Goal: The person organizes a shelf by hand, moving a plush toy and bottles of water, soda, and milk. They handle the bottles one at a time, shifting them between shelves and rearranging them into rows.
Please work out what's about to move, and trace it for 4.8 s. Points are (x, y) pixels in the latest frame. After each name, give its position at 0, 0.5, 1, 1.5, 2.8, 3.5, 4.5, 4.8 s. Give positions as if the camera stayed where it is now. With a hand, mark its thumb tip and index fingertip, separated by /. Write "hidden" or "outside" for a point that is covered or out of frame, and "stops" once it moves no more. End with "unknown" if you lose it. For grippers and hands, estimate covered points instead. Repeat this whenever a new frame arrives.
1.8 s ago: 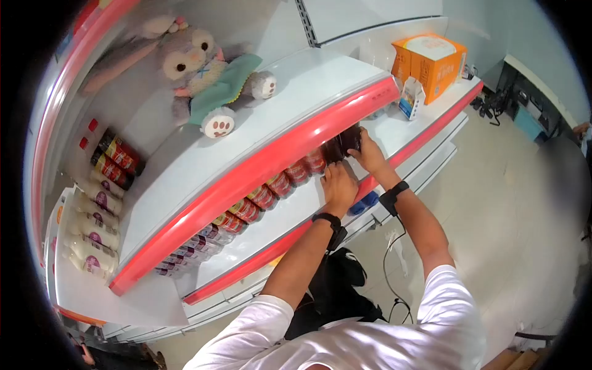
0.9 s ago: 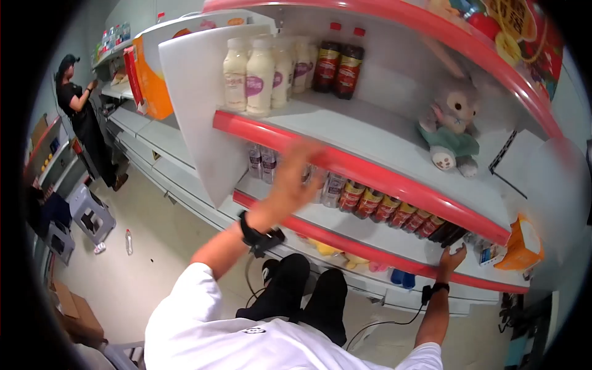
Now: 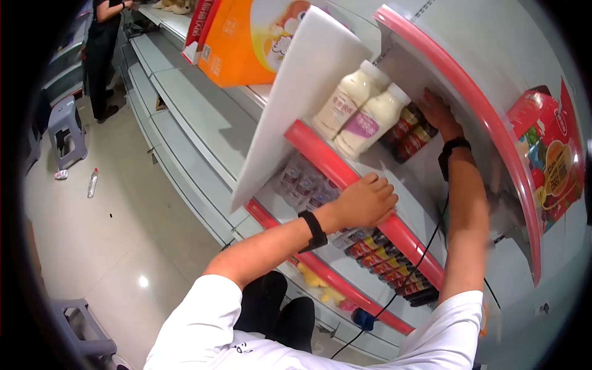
dark bottle with red cap: (401, 124) (403, 134) (437, 200) (323, 271) (289, 186) (301, 191) (294, 182) (289, 179)
dark bottle with red cap: (413, 142) (422, 156) (443, 222) (416, 341) (305, 239) (299, 222) (302, 197) (299, 193)
left hand: (391, 214)/(386, 204) (392, 212)/(389, 203) (422, 212)/(433, 173) (334, 288)/(326, 240) (289, 190)/(289, 161) (297, 237)/(285, 211) (282, 192)/(273, 166) (277, 195)/(273, 174)
right hand: (417, 103)/(425, 90) (427, 120)/(435, 118) (472, 203)/(483, 203) (462, 335)/(467, 328) (313, 199)/(324, 210) (303, 194)/(312, 202) (300, 203)/(328, 179) (293, 208)/(318, 189)

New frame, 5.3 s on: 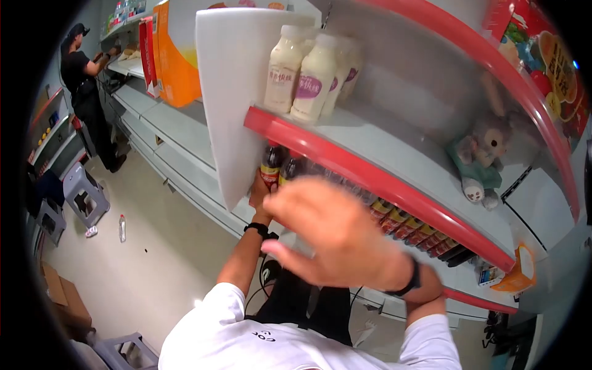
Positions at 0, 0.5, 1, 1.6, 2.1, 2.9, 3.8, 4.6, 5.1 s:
milk bottle with pale label: (283, 71) (283, 71) (281, 79) (290, 82) (352, 248) (304, 206) (303, 193) stops
milk bottle with purple label: (314, 81) (314, 81) (309, 89) (326, 98) (402, 266) (326, 225) (328, 205) (322, 204) (321, 205)
right hand: (276, 242)/(273, 203) (274, 41)/(281, 25) (279, 41)/(281, 32) (297, 47)/(302, 30) (416, 236)/(413, 159) (310, 200)/(311, 181) (325, 197)/(329, 179) (323, 198)/(321, 174) (311, 183)/(304, 171)

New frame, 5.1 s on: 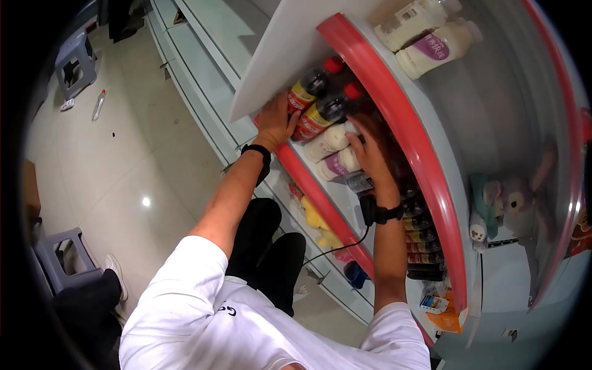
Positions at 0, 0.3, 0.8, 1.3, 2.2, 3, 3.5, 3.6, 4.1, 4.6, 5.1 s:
milk bottle with pale label: (413, 22) (413, 22) (413, 22) (413, 22) (413, 22) (411, 22) (412, 22) (412, 22) (412, 21) (415, 23) (429, 20)
milk bottle with purple label: (436, 49) (436, 49) (436, 49) (436, 49) (436, 49) (432, 53) (430, 54) (430, 55) (431, 56) (432, 59) (448, 59)
right hand: (350, 135)/(350, 118) (348, 135)/(351, 119) (353, 129)/(360, 121) (360, 130)/(363, 127) (373, 256)/(373, 259) outside outside/(454, 10) outside/(457, 16) outside outside/(452, 3) outside/(472, 9)

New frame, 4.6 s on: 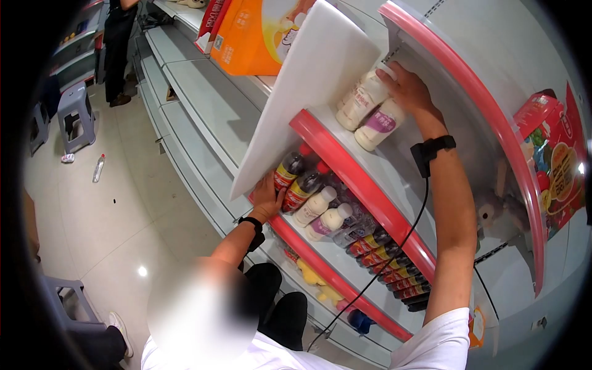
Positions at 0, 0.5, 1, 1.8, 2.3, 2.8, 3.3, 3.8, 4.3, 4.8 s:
milk bottle with pale label: (362, 99) (370, 94) (399, 178) (344, 247) (340, 237) stops
milk bottle with purple label: (379, 125) (392, 121) (418, 216) (358, 264) (354, 252) stops
right hand: (379, 72)/(387, 72) (392, 68)/(403, 71) (430, 150)/(445, 138) (357, 249)/(372, 232) (354, 230)/(368, 212) (364, 226)/(378, 214) (352, 238)/(361, 221) (353, 234)/(368, 216) (369, 229)/(376, 222) (371, 230)/(379, 222)

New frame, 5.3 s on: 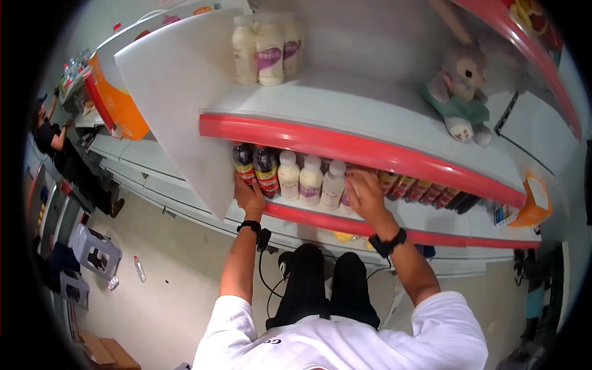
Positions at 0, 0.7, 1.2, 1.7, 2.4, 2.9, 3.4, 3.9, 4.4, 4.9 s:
milk bottle with pale label: (244, 52) (244, 52) (243, 56) (242, 56) (256, 46) (378, 265) (384, 202) (376, 193) stops
milk bottle with purple label: (270, 53) (270, 53) (269, 58) (268, 58) (296, 55) (413, 277) (404, 222) (395, 203) (393, 200) (397, 197)
right hand: (346, 187)/(347, 179) (232, 26)/(241, 9) (231, 28)/(236, 23) (230, 32)/(239, 22) (252, 11)/outside (394, 268)/(389, 227) (395, 205)/(395, 182) (384, 188)/(388, 161) (390, 174)/(397, 162) (317, 151)/(329, 125)

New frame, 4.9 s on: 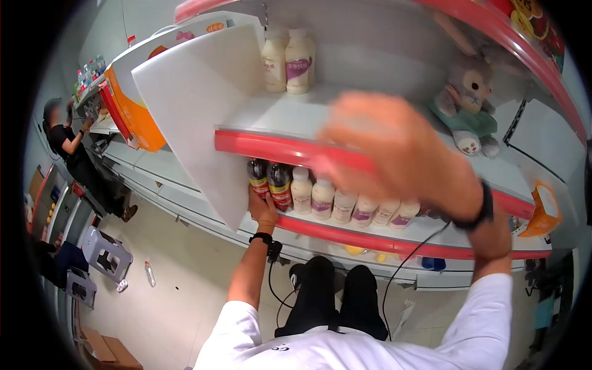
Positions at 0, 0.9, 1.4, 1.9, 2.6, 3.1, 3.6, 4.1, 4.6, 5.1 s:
milk bottle with pale label: (274, 63) (273, 66) (290, 79) (411, 289) (421, 217) stops
milk bottle with purple label: (298, 64) (295, 69) (332, 95) (438, 292) (437, 225) (436, 224) (434, 223) (436, 220) (438, 215) (438, 216)
left hand: (267, 193)/(250, 184) (269, 194)/(252, 182) (269, 195)/(251, 185) (264, 194)/(246, 182) (319, 290)/(319, 284) (329, 294)/(332, 291) (329, 297)/(331, 294) (343, 300)/(344, 298) (344, 300)/(346, 298) (335, 290)/(339, 286)
right hand: (325, 173)/(336, 148) (267, 39)/(269, 35) (295, 36)/(293, 18) (438, 273)/(435, 255) (430, 210)/(429, 195) (445, 196)/(446, 190) (448, 192)/(447, 189) (447, 197)/(453, 190) (437, 213)/(446, 207) (438, 214)/(449, 206)

